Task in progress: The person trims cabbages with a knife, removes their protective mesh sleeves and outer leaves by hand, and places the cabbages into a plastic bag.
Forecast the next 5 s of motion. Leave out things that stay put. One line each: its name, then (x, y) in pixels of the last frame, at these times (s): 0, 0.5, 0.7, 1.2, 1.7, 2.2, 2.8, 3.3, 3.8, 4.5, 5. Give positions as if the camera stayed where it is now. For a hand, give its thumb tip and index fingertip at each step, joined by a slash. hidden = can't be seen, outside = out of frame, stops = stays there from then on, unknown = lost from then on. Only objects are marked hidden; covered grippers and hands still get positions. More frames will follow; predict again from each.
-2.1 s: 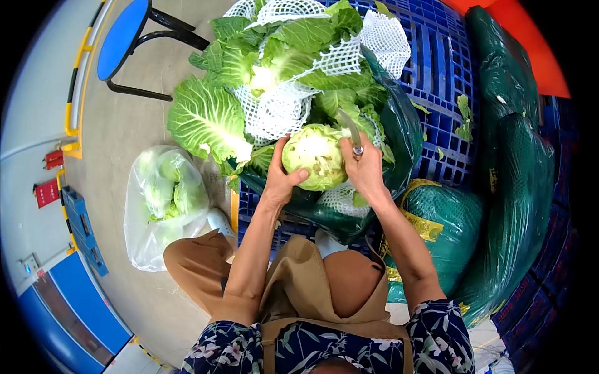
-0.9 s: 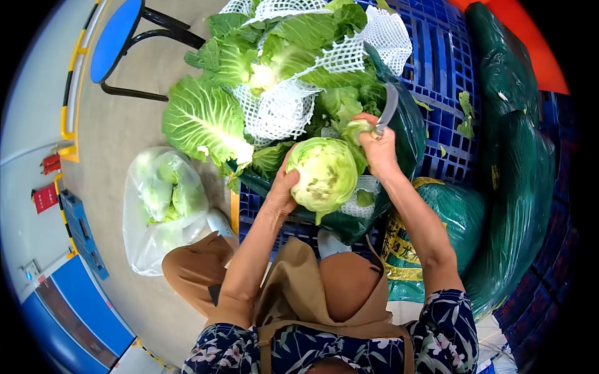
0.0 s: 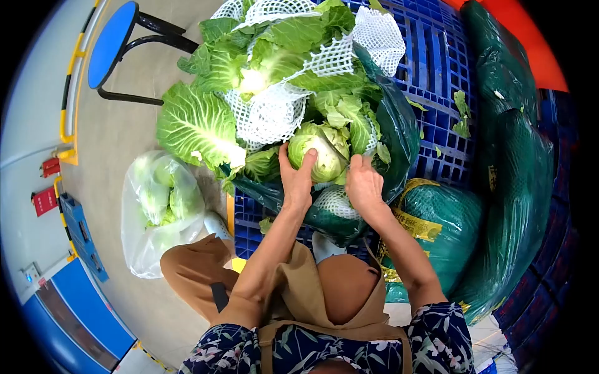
curved knife with wooden handle: (341, 154) (346, 147) (352, 153) (372, 156) (363, 156) (357, 140) (349, 120) (372, 123) (355, 143) (353, 129) (373, 144)
pale blemished cabbage: (318, 152) (327, 145) (328, 144) (314, 157) (319, 161) (320, 157) (322, 165) (314, 162) (317, 159) (325, 152) (331, 146)
left hand: (314, 150)/(292, 143) (328, 142)/(300, 139) (330, 138)/(298, 136) (304, 162)/(286, 153) (314, 172)/(291, 157) (313, 165)/(290, 158) (323, 156)/(307, 140) (306, 172)/(287, 139) (323, 163)/(293, 137) (324, 158)/(299, 156) (331, 150)/(323, 144)
right hand: (353, 174)/(356, 167) (364, 154)/(365, 154) (371, 161)/(371, 162) (373, 160)/(374, 154) (368, 157)/(369, 150) (362, 156)/(364, 152) (343, 130)/(351, 127) (353, 135)/(356, 137) (348, 149)/(351, 141) (342, 149)/(347, 135) (369, 161)/(372, 159)

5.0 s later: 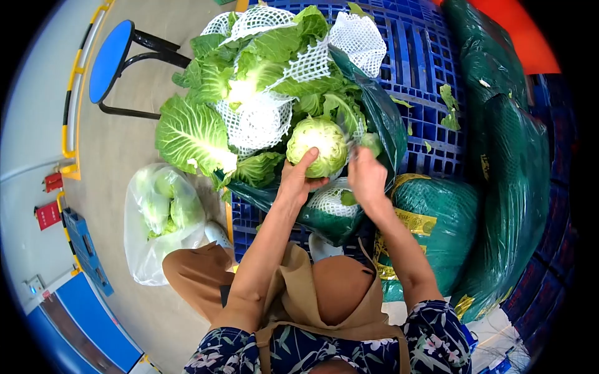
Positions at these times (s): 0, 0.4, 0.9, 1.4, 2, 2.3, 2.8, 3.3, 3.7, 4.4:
curved knife with wooden handle: (358, 142) (350, 145) (341, 149) (363, 153) (355, 157) (363, 159) (400, 161) (350, 174) (390, 127) (351, 126)
pale blemished cabbage: (317, 147) (318, 141) (308, 147) (312, 150) (312, 153) (320, 155) (296, 152) (288, 183) (251, 210) (152, 254)
pale green cabbage leaf: hidden hidden hidden hidden hidden (333, 164) (353, 167) (371, 154) hidden hidden
left hand: (316, 149)/(310, 147) (316, 137)/(315, 144) (297, 149)/(299, 148) (310, 154)/(296, 149) (324, 149)/(303, 132) (302, 144)/(296, 145) (265, 151)/(296, 138) (318, 189)/(310, 155) (223, 177)/(265, 158) (143, 261)/(150, 251)
right hand: (355, 159)/(358, 156) (359, 149)/(360, 137) (325, 147)/(339, 137) (350, 159)/(353, 162) (332, 162)/(340, 158) (348, 162)/(352, 163) (376, 169)/(382, 164) (323, 195)/(327, 149) (373, 118)/(374, 118) (339, 122)/(346, 125)

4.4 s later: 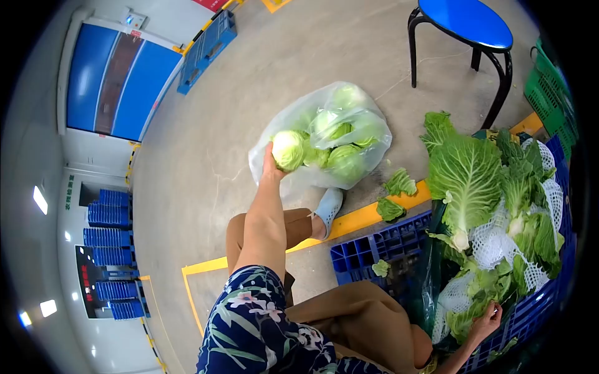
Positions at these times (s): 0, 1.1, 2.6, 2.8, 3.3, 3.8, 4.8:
curved knife with wooden handle: (495, 309) (482, 333) (484, 331) (474, 337) (486, 340) (469, 330) (503, 332)
small green cabbage: (437, 318) (437, 318) (473, 304) (462, 305) (478, 315) (450, 304) (478, 313)
white foam mesh sleeve: (438, 316) (438, 316) (481, 298) (475, 295) (487, 305) (463, 297) (497, 303)
left hand: (275, 142)/(290, 144) (377, 211)/(369, 207) (467, 283)/(484, 276) (462, 272)/(469, 271) (477, 291)/(485, 287) (459, 274)/(463, 267) (469, 325)/(490, 283)
right hand: (497, 301)/(494, 303) (479, 323)/(482, 327) (480, 323)/(478, 328) (469, 327)/(466, 334) (480, 327)/(479, 335) (466, 322)/(469, 323) (498, 319)/(498, 327)

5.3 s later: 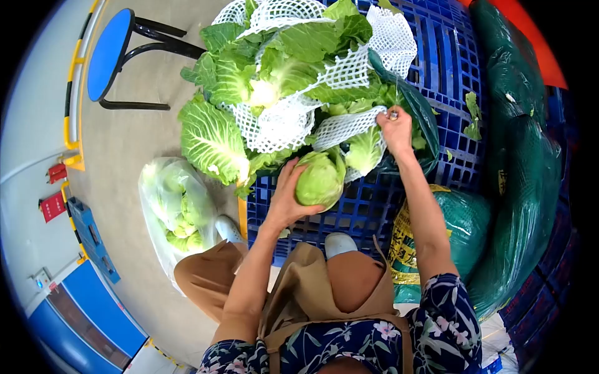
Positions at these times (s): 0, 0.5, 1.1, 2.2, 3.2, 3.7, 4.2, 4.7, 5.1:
curved knife with wooden handle: (393, 112) (400, 143) (345, 167) (360, 153) (438, 128) hidden hidden hidden hidden
small green cabbage: (319, 180) (316, 183) (326, 173) (269, 230) (202, 243) stops
large veined cabbage leaf: (212, 139) (212, 139) (212, 139) (212, 139) (212, 139) (263, 128) (315, 159) (332, 183) (350, 208)
bunch of loose leaves and mesh: (285, 65) (285, 65) (285, 65) (285, 65) (285, 65) (271, 61) (361, 99) (372, 127) (408, 124)
left hand: (321, 207)/(305, 166) (308, 187)/(292, 166) (338, 182)/(301, 158) (251, 251)/(255, 204) (212, 227)/(203, 216) (268, 109)/(224, 91) (364, 127)/(371, 100) (327, 152)/(317, 109) (298, 83)/(289, 66)
right hand: (380, 115)/(386, 119) (382, 145)/(401, 138) (362, 176)/(363, 172) (357, 180)/(361, 174) (455, 145)/(463, 143) (288, 70)/(261, 44) (386, 140)/(388, 127) (440, 171)/(438, 162) (509, 162)/(506, 160)

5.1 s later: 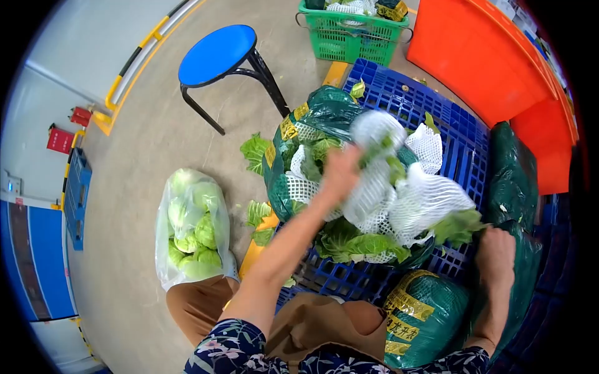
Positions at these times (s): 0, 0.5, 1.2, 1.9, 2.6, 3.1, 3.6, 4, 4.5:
curved knife with wooden handle: hidden hidden (393, 168) (398, 148) (398, 177) (410, 222) (402, 206) (394, 220) (352, 222)
large green cabbage: hidden (371, 161) (371, 161) (372, 145) (377, 168) (360, 205) (358, 218) (362, 221) (340, 241)
white foam mesh sleeve: hidden (371, 161) (371, 161) (372, 145) (377, 168) (363, 202) (353, 228) (359, 235) (327, 231)
bunch of loose leaves and mesh: (431, 210) (407, 206) (373, 264) stops
left hand: (367, 167)/(366, 153) (398, 222)/(397, 203) (390, 202)/(392, 195) (372, 130)/(350, 121) (386, 155)/(370, 148) (380, 215)/(344, 194) (341, 225)/(330, 207) (353, 199)/(348, 189) (352, 259)/(324, 226)
right hand: (487, 241)/(486, 240) (414, 214)/(414, 208) (391, 169)/(386, 166) (392, 153)/(393, 146) (394, 175)/(393, 173) (401, 208)/(397, 186) (392, 220)/(380, 205) (386, 230)/(376, 213) (357, 233)/(339, 218)

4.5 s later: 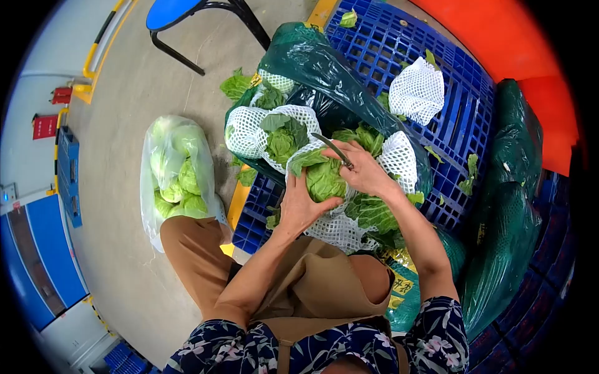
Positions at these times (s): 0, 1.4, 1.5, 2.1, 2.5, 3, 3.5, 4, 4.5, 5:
curved knife with wooden handle: (341, 157) (325, 185) (329, 183) (343, 191) (359, 189) (359, 220) (318, 173) (341, 150) (399, 115) (169, 75)
large green cabbage: (325, 179) (305, 187) (307, 186) (306, 187) (289, 197) (266, 190) (237, 168) (267, 153) (298, 183) (235, 186)
white foam mesh sleeve: (309, 166) (316, 213) (316, 213) (316, 213) (311, 204) (406, 169) (394, 162) (394, 162) hidden hidden
broad green cabbage leaf: hidden hidden hidden hidden hidden hidden hidden (295, 154) (339, 165) (195, 157)
left hand: (340, 200)/(308, 161) (316, 206)/(288, 177) (319, 204)/(292, 175) (313, 202)/(290, 177) (262, 190)/(284, 180) (239, 178)/(265, 165) (200, 171)/(226, 149) (227, 140)/(272, 125) (284, 149)/(312, 142) (223, 148)/(256, 121)
right hand: (346, 169)/(325, 152) (342, 203)/(341, 194) (343, 202)/(344, 194) (351, 190)/(351, 190) (341, 197)/(348, 194) (367, 216)/(370, 212) (291, 191)/(316, 188) (304, 168)/(332, 168) (369, 135)/(380, 109) (158, 105)/(173, 84)

